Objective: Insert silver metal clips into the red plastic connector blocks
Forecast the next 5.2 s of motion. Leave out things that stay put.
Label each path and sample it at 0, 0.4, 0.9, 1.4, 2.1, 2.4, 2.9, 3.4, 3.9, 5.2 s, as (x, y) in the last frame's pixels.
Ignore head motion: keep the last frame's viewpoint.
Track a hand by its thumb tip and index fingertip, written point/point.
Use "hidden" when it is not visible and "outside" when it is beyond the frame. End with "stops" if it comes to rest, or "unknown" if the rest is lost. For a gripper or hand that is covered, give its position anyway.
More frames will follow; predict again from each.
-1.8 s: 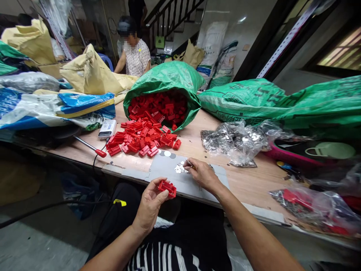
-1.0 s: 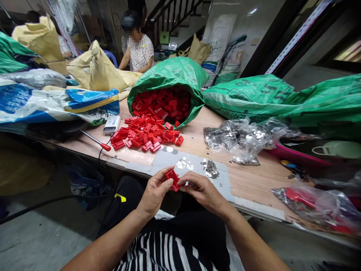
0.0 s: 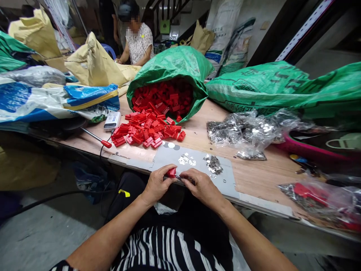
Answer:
red plastic connector block: (171, 172) (171, 173) (171, 173) (171, 173) (173, 182) (173, 184) (173, 185) (170, 184) (167, 191) hidden
red plastic connector block: (181, 136) (181, 136) (181, 136) (181, 136) (181, 136) (181, 136) (181, 136) (181, 136) (181, 136) (177, 189)
small yellow-handled screwdriver: (183, 178) (183, 178) (183, 178) (180, 179) (185, 185) (184, 186) (184, 185) (181, 183) (184, 161) (197, 186)
left hand: (176, 178)/(178, 166) (176, 179)/(178, 167) (176, 179)/(178, 168) (176, 179)/(177, 170) (170, 174)/(174, 176) (170, 175)/(176, 178) (168, 176)/(173, 179) (167, 177)/(172, 178) (167, 186)/(166, 188) (179, 193)/(179, 185)
right hand: (184, 179)/(178, 178) (184, 179)/(179, 178) (185, 178)/(180, 179) (181, 180)/(177, 179) (182, 190)/(175, 177) (183, 189)/(175, 181) (185, 182)/(176, 183) (180, 183)/(172, 183) (184, 163)/(179, 161) (197, 184)/(193, 184)

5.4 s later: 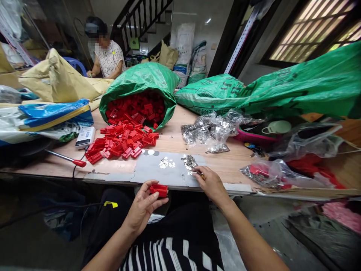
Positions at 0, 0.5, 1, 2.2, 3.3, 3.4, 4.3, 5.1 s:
red plastic connector block: (159, 190) (159, 189) (163, 192) (163, 196) (164, 190) (164, 191) (155, 188) (153, 183)
small yellow-handled screwdriver: (197, 172) (191, 178) (174, 180) (176, 184) (179, 186) (179, 187) (170, 157) (169, 174)
left hand: (159, 191)/(158, 183) (162, 197)/(156, 183) (158, 187)/(165, 181) (160, 189)/(167, 183) (165, 198)/(167, 186) (165, 198)/(167, 186) (151, 184)/(153, 175) (158, 189)/(153, 176)
right hand: (194, 173)/(192, 171) (183, 178)/(183, 178) (169, 183)/(167, 182) (168, 189)/(172, 189) (168, 189)/(171, 186) (169, 190)/(171, 186) (168, 156)/(166, 156) (161, 178)/(165, 177)

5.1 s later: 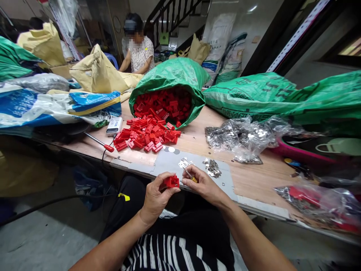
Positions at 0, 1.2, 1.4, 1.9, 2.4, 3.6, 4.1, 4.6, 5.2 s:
red plastic connector block: (171, 181) (175, 183) (176, 184) (177, 185) (173, 177) (173, 176) (170, 181) (175, 186) (176, 189)
small yellow-handled screwdriver: (192, 177) (189, 193) (191, 191) (196, 189) (190, 178) (181, 182) (191, 186) (186, 189) (186, 189)
left hand: (178, 189)/(174, 175) (178, 185)/(176, 174) (177, 184)/(176, 174) (177, 184)/(176, 173) (180, 184)/(174, 174) (178, 181)/(178, 173) (173, 176)/(171, 178) (172, 178)/(178, 181) (173, 180)/(177, 183)
right hand: (183, 179)/(186, 178) (183, 195)/(176, 192) (182, 194)/(180, 195) (186, 194)/(183, 185) (191, 181)/(184, 175) (183, 183)/(179, 182) (189, 188)/(182, 176) (185, 192)/(177, 181) (185, 191)/(177, 186)

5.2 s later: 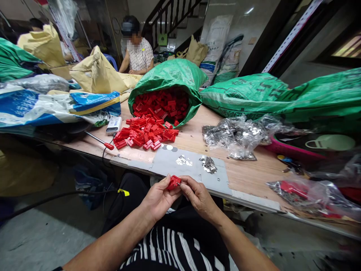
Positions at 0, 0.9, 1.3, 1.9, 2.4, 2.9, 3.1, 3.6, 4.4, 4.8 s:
red plastic connector block: (156, 145) (156, 145) (156, 145) (156, 145) (156, 145) (156, 145) (156, 146) (163, 183) (170, 184) (175, 182)
small yellow-handled screwdriver: (183, 183) (179, 182) (179, 182) (199, 166) (191, 161) hidden hidden hidden (206, 159) (208, 160)
left hand: (170, 175)/(174, 177) (170, 177)/(166, 183) (169, 179)/(165, 184) (169, 193)/(167, 183) (166, 190)/(164, 179) (165, 186)/(164, 178) (165, 186)/(164, 178) (160, 176)/(171, 185) (167, 180)/(171, 178) (174, 182)/(172, 174)
right hand: (181, 184)/(174, 181) (178, 180)/(172, 173) (179, 181)/(171, 175) (199, 164)/(193, 160) (190, 159)/(187, 160) (162, 151)/(155, 143) (161, 149)/(156, 144) (167, 184)/(164, 185) (206, 159)/(205, 161) (204, 163)/(204, 163)

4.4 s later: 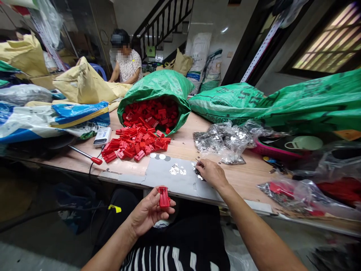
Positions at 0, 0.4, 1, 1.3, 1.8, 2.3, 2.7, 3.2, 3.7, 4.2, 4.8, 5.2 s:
red plastic connector block: (164, 197) (168, 196) (169, 195) (169, 197) (170, 199) (173, 203) (173, 205) (164, 192) (160, 188) (165, 192) stops
small yellow-handled screwdriver: (199, 166) (200, 168) (183, 194) (186, 195) (188, 194) (186, 198) (186, 198) (184, 166) (182, 167) (181, 187) (183, 188) (182, 190)
left hand: (161, 194)/(165, 190) (168, 196)/(166, 186) (175, 200)/(172, 187) (174, 202)/(171, 187) (174, 204)/(174, 189) (177, 208)/(177, 194) (176, 211)/(176, 197) (166, 195)/(161, 184) (163, 192)/(160, 181) (168, 197)/(169, 183) (166, 192)/(165, 178) (171, 197)/(168, 180)
right hand: (198, 166)/(198, 168) (197, 170)/(197, 171) (179, 195)/(178, 197) (179, 195)/(176, 199) (177, 194)/(182, 196) (179, 200)/(182, 198) (181, 204)/(183, 201) (185, 167)/(183, 167) (178, 172)/(179, 173) (170, 192)/(175, 190) (173, 189)/(177, 190) (172, 195)/(177, 193)

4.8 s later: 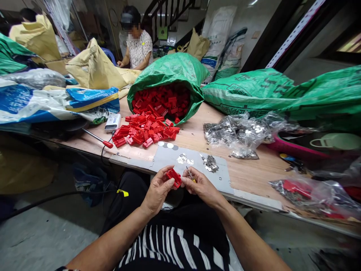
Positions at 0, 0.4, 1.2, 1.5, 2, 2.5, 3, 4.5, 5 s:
red plastic connector block: (173, 178) (176, 179) (169, 170) (169, 170) (169, 170) (167, 172) (171, 177) (167, 185) hidden
small yellow-handled screwdriver: (191, 177) (190, 179) (182, 175) (181, 174) (178, 175) (187, 175) (182, 181) (208, 161) (206, 157)
left hand: (174, 179)/(173, 166) (178, 184)/(176, 168) (173, 174)/(175, 164) (172, 174)/(175, 164) (173, 175)/(174, 165) (172, 173)/(170, 165) (167, 171)/(172, 172) (166, 186)/(166, 183) (168, 190)/(165, 181)
right hand: (181, 177)/(184, 178) (179, 182)/(185, 181) (181, 176)/(176, 173) (181, 176)/(176, 175) (179, 176)/(175, 176) (187, 178)/(182, 172) (180, 184)/(173, 173) (205, 162)/(205, 162) (206, 160)/(205, 161)

